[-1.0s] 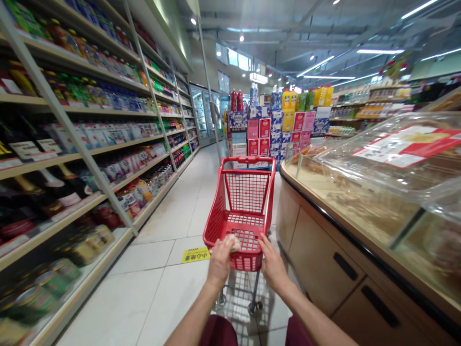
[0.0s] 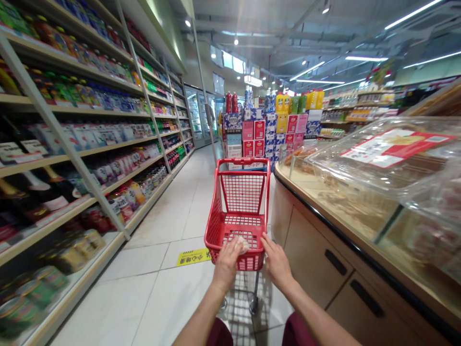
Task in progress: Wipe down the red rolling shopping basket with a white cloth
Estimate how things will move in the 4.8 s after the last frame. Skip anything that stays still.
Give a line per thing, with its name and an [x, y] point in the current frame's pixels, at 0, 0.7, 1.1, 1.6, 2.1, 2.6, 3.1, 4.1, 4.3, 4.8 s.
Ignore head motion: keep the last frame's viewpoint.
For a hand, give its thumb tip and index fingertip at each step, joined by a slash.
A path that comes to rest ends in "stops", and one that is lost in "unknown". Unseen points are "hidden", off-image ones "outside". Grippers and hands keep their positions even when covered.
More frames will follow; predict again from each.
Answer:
white cloth: [242, 244] [244, 248] [261, 235] [278, 239] [271, 244] [260, 246] [264, 241] [272, 238] [260, 240] [283, 235]
left hand: [231, 254]/[239, 244] [234, 250]/[241, 240] [221, 245]/[224, 245] [239, 258]/[236, 261] [236, 261]/[241, 262] [237, 257]/[243, 252] [236, 254]/[242, 247] [234, 257]/[241, 243] [234, 258]/[241, 242] [234, 262]/[237, 242]
right hand: [271, 257]/[259, 238] [242, 258]/[242, 238] [260, 244]/[254, 233] [280, 245]/[275, 229] [280, 251]/[271, 240] [271, 255]/[261, 246] [277, 249]/[266, 242] [278, 253]/[266, 240] [273, 253]/[261, 243] [284, 252]/[271, 239]

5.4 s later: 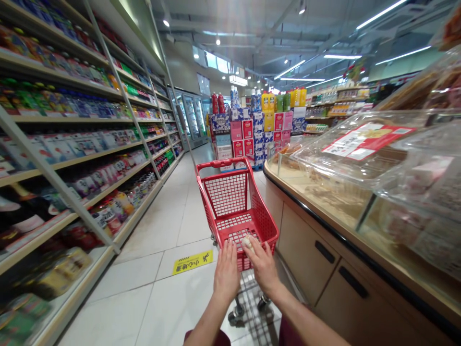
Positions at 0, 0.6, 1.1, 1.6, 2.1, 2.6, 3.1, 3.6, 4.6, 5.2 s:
white cloth: [246, 243] [272, 234] [260, 239] [248, 245] [260, 237] [279, 230] [264, 237] [257, 237] [268, 236] [252, 244]
left hand: [231, 266]/[236, 244] [231, 268]/[235, 246] [232, 268]/[235, 247] [233, 269]/[238, 247] [233, 270]/[238, 247] [234, 269]/[237, 247] [234, 269]/[237, 247] [233, 269]/[239, 248] [233, 255]/[236, 248] [244, 256]/[246, 251]
right hand: [262, 254]/[250, 243] [273, 250]/[261, 237] [269, 253]/[257, 241] [263, 255]/[250, 245] [272, 251]/[260, 240] [281, 247]/[270, 234] [275, 252]/[262, 239] [270, 245]/[258, 237] [278, 248]/[267, 234] [263, 258]/[252, 244]

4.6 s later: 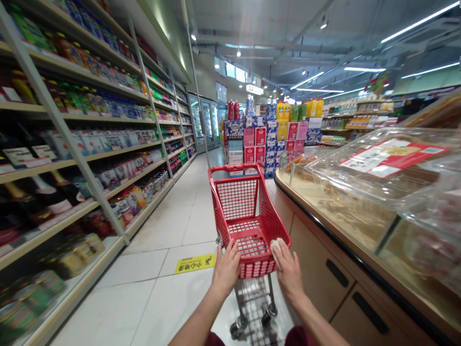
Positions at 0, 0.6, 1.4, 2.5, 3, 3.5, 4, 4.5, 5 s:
red rolling shopping basket: [245, 222] [236, 222] [238, 229] [237, 233] [234, 234] [238, 236] stops
white cloth: [276, 246] [259, 252] [282, 253] [266, 240] [292, 240] [290, 241] [260, 239] [237, 236] [200, 232]
left hand: [239, 261]/[242, 253] [250, 263]/[252, 258] [243, 247]/[241, 238] [248, 259]/[247, 238] [244, 263]/[244, 240] [249, 264]/[249, 241] [241, 263]/[242, 240] [207, 255]/[209, 234] [177, 248]/[182, 224]
right hand: [286, 260]/[275, 244] [270, 268]/[259, 252] [289, 268]/[278, 250] [282, 255]/[271, 238] [292, 255]/[284, 238] [292, 256]/[285, 237] [275, 257]/[263, 239] [247, 256]/[235, 238] [212, 244]/[200, 232]

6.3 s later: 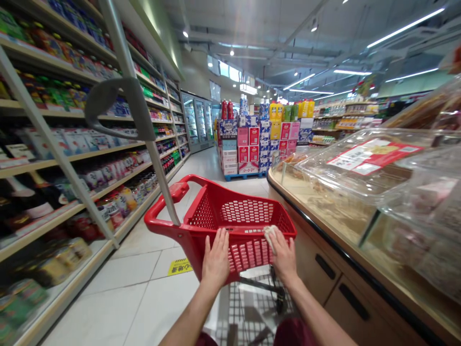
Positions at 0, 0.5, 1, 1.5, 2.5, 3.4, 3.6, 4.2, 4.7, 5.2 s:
white cloth: [269, 233] [297, 235] [294, 251] [275, 246] [254, 274] [260, 241] [250, 265] [229, 238] [210, 259] [187, 268]
left hand: [225, 255]/[229, 233] [233, 257]/[234, 235] [234, 260]/[235, 235] [233, 262]/[234, 237] [252, 295]/[266, 293] [217, 273]/[224, 258] [214, 274]/[222, 256] [200, 276]/[207, 253] [180, 284]/[187, 257] [163, 282]/[168, 255]
right hand: [280, 249]/[271, 233] [295, 248]/[289, 232] [301, 267]/[292, 249] [285, 267]/[274, 251] [253, 281]/[248, 268] [269, 261]/[258, 250] [257, 265]/[245, 258] [237, 257]/[227, 249] [215, 263]/[206, 259] [185, 269]/[177, 266]

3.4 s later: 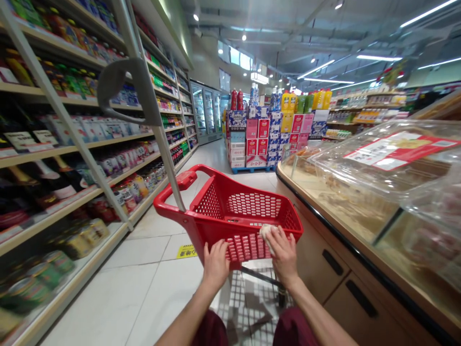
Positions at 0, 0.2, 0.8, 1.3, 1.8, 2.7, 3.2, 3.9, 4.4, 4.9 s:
white cloth: [267, 233] [256, 255] [236, 228] [217, 246] [196, 252] [233, 236] [259, 228] [286, 234] [294, 237] [291, 226]
left hand: [224, 259]/[231, 247] [221, 261]/[229, 245] [207, 262]/[215, 240] [189, 267]/[195, 243] [173, 264]/[178, 239] [205, 253]/[209, 231] [236, 252]/[239, 232] [253, 256]/[259, 236] [248, 249]/[253, 230] [221, 233]/[225, 216]
right hand: [275, 253]/[265, 241] [263, 255]/[251, 248] [244, 246]/[234, 238] [222, 251]/[213, 246] [194, 254]/[186, 250] [238, 244]/[232, 237] [267, 244]/[259, 235] [294, 249]/[284, 238] [303, 253]/[292, 241] [292, 232]/[288, 220]

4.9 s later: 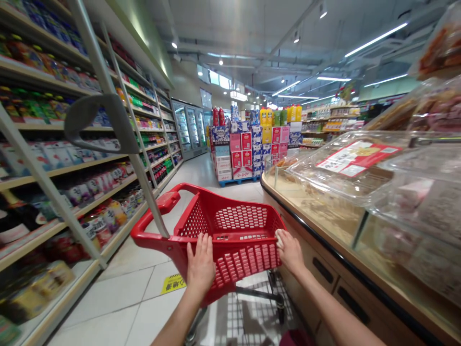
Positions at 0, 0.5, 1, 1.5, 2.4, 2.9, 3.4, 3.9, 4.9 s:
white cloth: [279, 237] [266, 233] [248, 241] [272, 241] [256, 240] [253, 236] [249, 242] [259, 237] [269, 241]
left hand: [207, 258]/[211, 237] [210, 260]/[211, 239] [211, 263]/[210, 242] [213, 264]/[211, 241] [217, 265]/[216, 241] stops
right hand: [281, 244]/[276, 231] [270, 243]/[263, 232] [257, 246]/[250, 235] [274, 252]/[267, 238] [269, 253]/[257, 237] [258, 248]/[251, 237] [256, 250]/[249, 241] [273, 249]/[262, 236] [280, 248]/[271, 237]

